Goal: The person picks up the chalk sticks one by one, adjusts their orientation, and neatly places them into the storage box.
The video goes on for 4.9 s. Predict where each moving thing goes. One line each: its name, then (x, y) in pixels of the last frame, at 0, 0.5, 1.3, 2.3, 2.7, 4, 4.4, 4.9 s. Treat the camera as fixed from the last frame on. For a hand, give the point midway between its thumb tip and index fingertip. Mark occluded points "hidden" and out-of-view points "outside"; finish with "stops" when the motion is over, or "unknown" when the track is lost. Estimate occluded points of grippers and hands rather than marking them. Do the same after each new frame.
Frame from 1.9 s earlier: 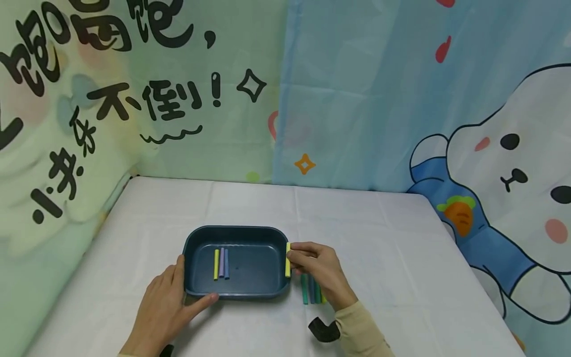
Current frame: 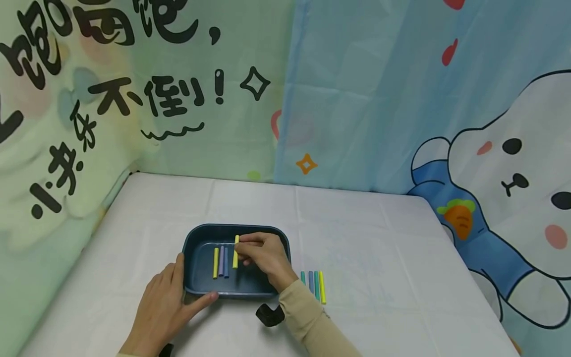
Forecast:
right hand: (258, 239) (254, 240) (254, 244) (255, 249) (255, 250) (262, 244) (268, 243) (282, 245)

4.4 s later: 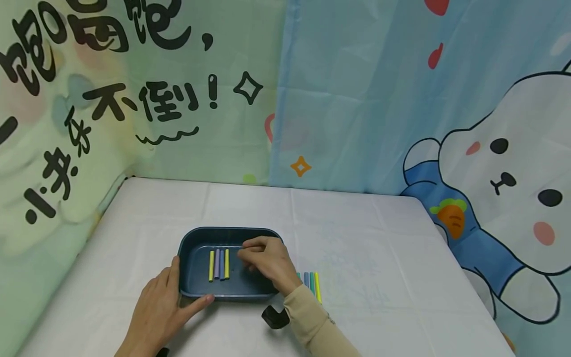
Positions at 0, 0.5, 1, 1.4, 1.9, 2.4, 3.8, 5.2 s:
bright yellow chalk stick: (318, 288) (318, 288) (318, 288) (318, 288) (318, 288) (316, 288) (319, 286) (303, 258)
right hand: (262, 245) (277, 246) (305, 248) (331, 257) (338, 266) (335, 271) (336, 274) (321, 245)

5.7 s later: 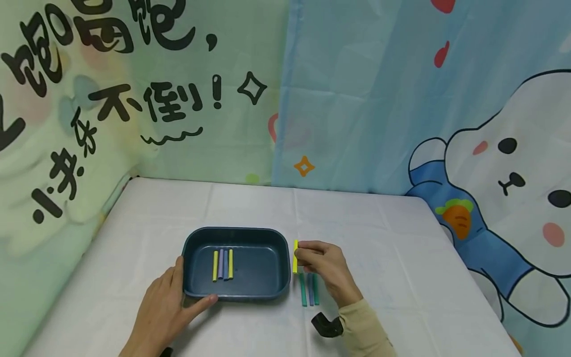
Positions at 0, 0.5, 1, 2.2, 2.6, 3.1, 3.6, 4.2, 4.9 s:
bright yellow chalk stick: (295, 257) (283, 254) (270, 251) (246, 250) (240, 255) (236, 261) stops
right hand: (314, 243) (302, 241) (290, 237) (269, 239) (262, 244) (259, 249) (260, 253) (261, 250) (270, 246)

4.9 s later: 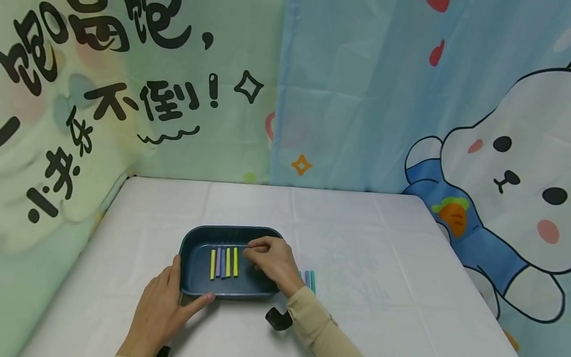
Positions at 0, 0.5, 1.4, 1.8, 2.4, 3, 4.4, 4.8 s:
green chalk stick: (313, 284) (313, 284) (313, 284) (313, 284) (314, 287) (314, 287) (314, 274) (305, 261)
right hand: (267, 244) (282, 241) (318, 249) (328, 259) (331, 268) (332, 271) (331, 260) (323, 247)

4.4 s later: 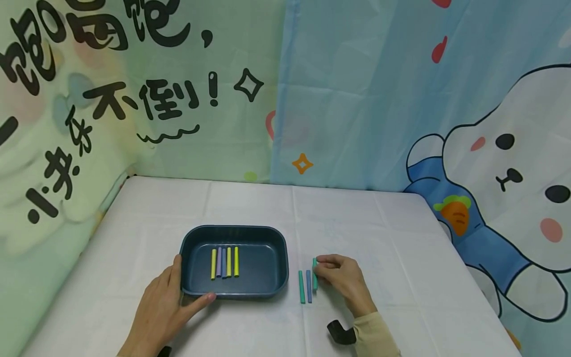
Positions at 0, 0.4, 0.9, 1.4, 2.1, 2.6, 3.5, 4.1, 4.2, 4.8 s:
green chalk stick: (315, 274) (306, 261) (278, 246) (257, 250) (247, 249) (244, 252) (241, 259) stops
right hand: (332, 259) (324, 246) (298, 233) (279, 236) (270, 236) (266, 239) (265, 246) stops

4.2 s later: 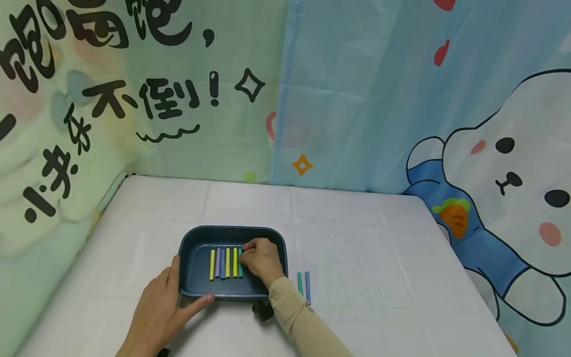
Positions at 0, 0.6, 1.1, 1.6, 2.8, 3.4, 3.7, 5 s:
right hand: (263, 250) (263, 246) (270, 244) (289, 241) (320, 255) (326, 264) stops

